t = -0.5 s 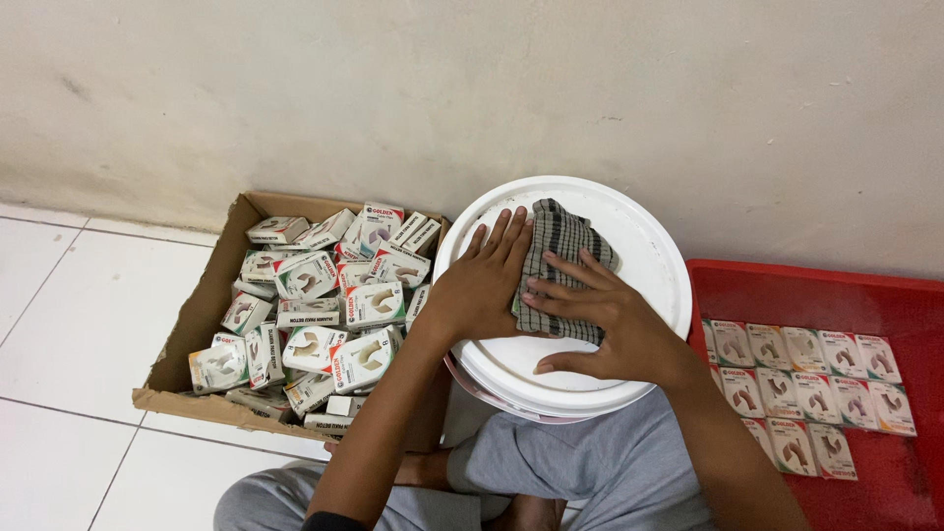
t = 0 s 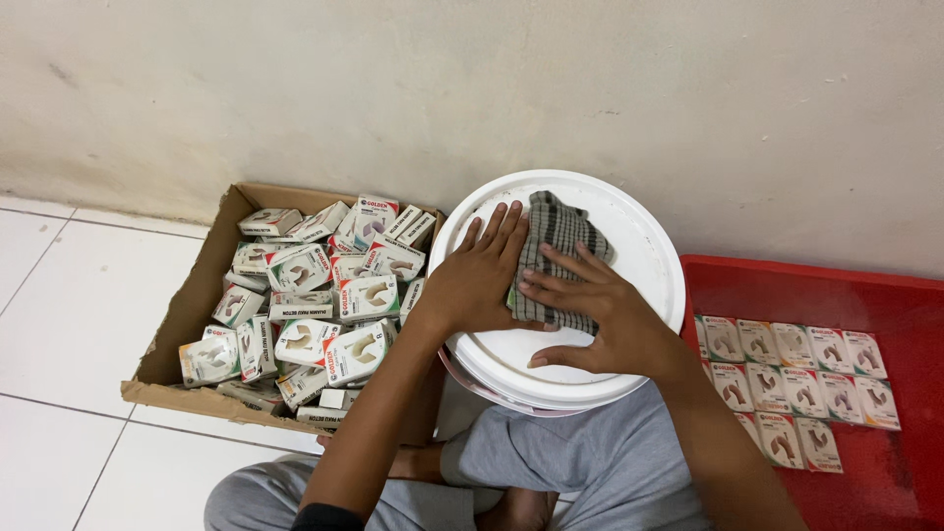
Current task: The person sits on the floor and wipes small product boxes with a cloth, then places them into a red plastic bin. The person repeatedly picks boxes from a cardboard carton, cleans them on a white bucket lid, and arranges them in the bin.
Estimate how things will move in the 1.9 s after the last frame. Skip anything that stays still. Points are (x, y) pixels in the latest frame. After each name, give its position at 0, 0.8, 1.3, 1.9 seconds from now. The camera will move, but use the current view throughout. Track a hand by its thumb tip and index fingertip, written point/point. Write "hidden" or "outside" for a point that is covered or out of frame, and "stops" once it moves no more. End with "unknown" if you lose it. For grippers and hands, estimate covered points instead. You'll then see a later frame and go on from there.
gray checkered cloth: (562, 261) (583, 240) stops
right hand: (527, 366)/(519, 290) (526, 348)/(535, 248) (531, 337)/(538, 247) (529, 345)/(538, 250)

